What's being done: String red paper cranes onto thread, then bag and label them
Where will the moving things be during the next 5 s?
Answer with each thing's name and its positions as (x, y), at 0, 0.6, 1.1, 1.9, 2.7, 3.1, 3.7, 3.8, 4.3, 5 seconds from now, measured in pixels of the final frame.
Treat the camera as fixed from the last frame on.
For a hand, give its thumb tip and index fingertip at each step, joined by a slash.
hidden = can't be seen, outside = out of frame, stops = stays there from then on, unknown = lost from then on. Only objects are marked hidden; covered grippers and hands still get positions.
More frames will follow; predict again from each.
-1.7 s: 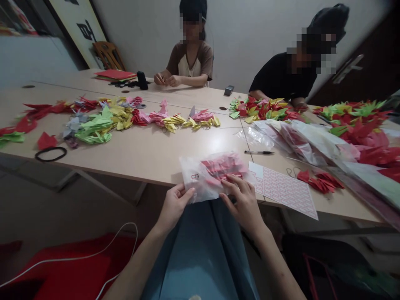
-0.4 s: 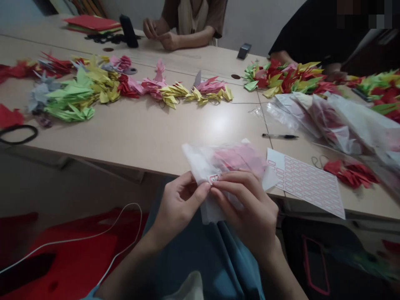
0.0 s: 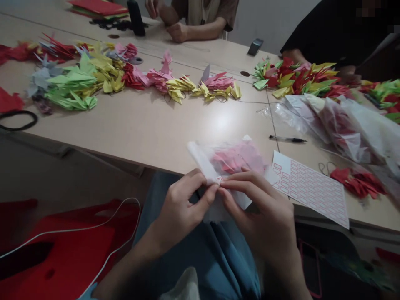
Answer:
frosted plastic bag of red paper cranes: (230, 167) (234, 163) (231, 160) (231, 158) (229, 153) stops
small used red-bordered label: (219, 181) (225, 175) (226, 167) (228, 161) (227, 148) (229, 151) (239, 174) (244, 182) (223, 184) (247, 197)
left hand: (215, 187)/(217, 191) (217, 184)/(218, 189) (214, 179)/(215, 182) (213, 176)/(215, 177) (221, 165)/(223, 163) (215, 165)/(218, 165) (218, 182)/(226, 187) (219, 185)/(227, 192) (218, 183)/(218, 179) (234, 196)/(236, 191)
right hand: (224, 189)/(220, 189) (226, 182)/(225, 185) (230, 173)/(228, 175) (233, 168)/(232, 171) (222, 172)/(223, 168) (229, 173)/(226, 163) (230, 178)/(230, 180) (233, 186)/(234, 188) (266, 197)/(269, 200) (238, 193)/(236, 197)

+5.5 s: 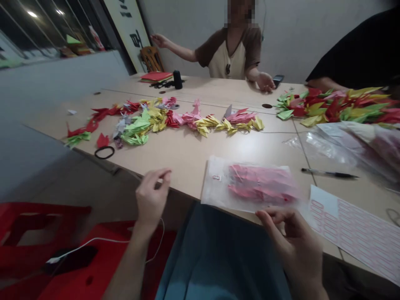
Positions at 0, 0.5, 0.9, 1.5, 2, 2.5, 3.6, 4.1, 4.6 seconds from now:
sheet of red-bordered sticker labels: (359, 233) (359, 233) (359, 233) (386, 263) (336, 253) (314, 249) (395, 243) (362, 211) (362, 211)
small fresh red-bordered label: hidden hidden hidden hidden hidden hidden hidden (354, 243) (295, 214)
left hand: (171, 174)/(174, 172) (154, 174)/(155, 172) (153, 160)/(152, 156) (341, 279)/(323, 253) (300, 254)/(301, 250) (306, 281)/(308, 284) (375, 215)/(365, 203) outside/(370, 254) (275, 238)/(285, 210)
right hand: (260, 213)/(272, 225) (262, 218)/(272, 231) (345, 243)/(351, 236) outside (331, 297)/(328, 282) (322, 283)/(321, 287) outside (345, 248)/(353, 244) (310, 219)/(301, 219)

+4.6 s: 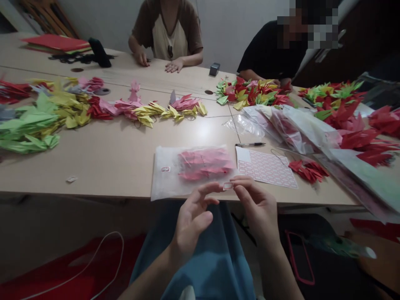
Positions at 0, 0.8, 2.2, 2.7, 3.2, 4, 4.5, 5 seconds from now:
frosted plastic bag of red paper cranes: (194, 169) (201, 163) (202, 158) (200, 158) (200, 157) (204, 156) (204, 159) (203, 160)
small fresh red-bordered label: (227, 186) (205, 168) (186, 172) stops
black pen with clear barrel: (250, 144) (250, 144) (250, 144) (250, 144) (250, 144) (250, 144) (253, 145) (264, 122)
left hand: (212, 213)/(218, 186) (189, 170)/(185, 156) (192, 181)/(184, 158) (192, 179)/(184, 158) (183, 171)/(183, 158) (194, 184)/(181, 159) (192, 178)/(182, 158) (194, 178)/(185, 157)
right hand: (236, 187)/(231, 188) (209, 166)/(210, 168) (187, 171)/(191, 177) (187, 171)/(191, 178) (192, 163)/(197, 176) (184, 201)/(183, 172) (254, 145)/(251, 142) (255, 129)/(254, 127)

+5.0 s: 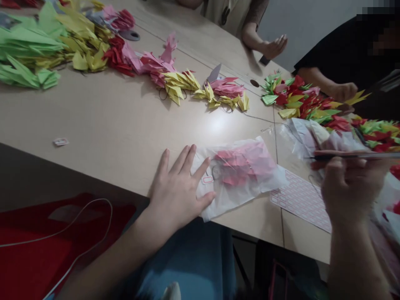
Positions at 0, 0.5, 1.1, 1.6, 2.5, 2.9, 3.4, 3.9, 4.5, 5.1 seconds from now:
frosted plastic bag of red paper cranes: (236, 173) (236, 164) (233, 163) stops
black pen with clear barrel: (353, 155) (265, 181) (257, 171) (256, 173) (256, 173) (256, 173) (257, 173) (257, 172) (255, 175) (254, 175)
right hand: (326, 157)/(327, 155) (219, 162)/(228, 164) (219, 162)/(229, 175) (216, 165)/(228, 178) (222, 163)/(230, 176) (222, 165)/(229, 177) (223, 163)/(230, 176) (223, 163)/(231, 176) (217, 166)/(231, 180) (218, 168)/(230, 181)

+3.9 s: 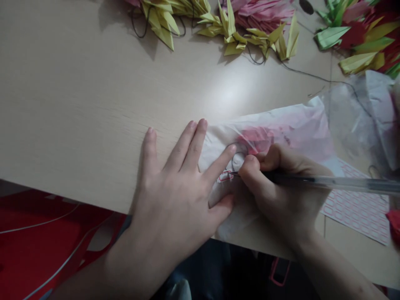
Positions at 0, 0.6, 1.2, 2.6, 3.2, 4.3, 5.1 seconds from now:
black pen with clear barrel: (320, 181) (315, 186) (314, 186) (314, 186) (326, 185) (318, 184) (319, 185)
right hand: (246, 156)/(262, 182) (237, 161)/(260, 187) (237, 164)/(260, 190) (242, 162)/(264, 189) (254, 155)/(272, 185) (247, 159)/(268, 187) (250, 159)/(273, 188)

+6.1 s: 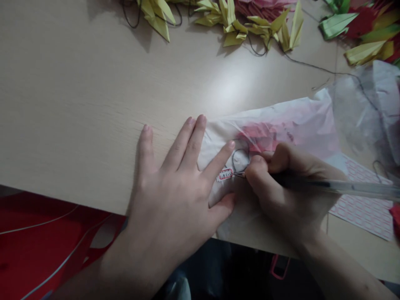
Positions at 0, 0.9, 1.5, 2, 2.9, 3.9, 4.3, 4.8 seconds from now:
frosted plastic bag of red paper cranes: (267, 155) (267, 155) (267, 155) (264, 154) hidden outside stops
small fresh red-bordered label: (224, 174) (224, 174) (224, 174) (209, 157) hidden hidden hidden hidden
black pen with clear barrel: (325, 185) (325, 185) (352, 171) (388, 228) hidden (389, 177) (379, 161) (354, 147)
left hand: (235, 190)/(232, 144) (233, 190)/(232, 143) (233, 190)/(233, 144) (205, 174)/(209, 97) (175, 170)/(171, 125) (197, 179)/(199, 147) (190, 177)/(199, 158) (186, 189)/(206, 177)
right hand: (251, 156)/(275, 187) (249, 156)/(271, 185) (286, 142)/(317, 176) (318, 151)/(303, 144) unknown

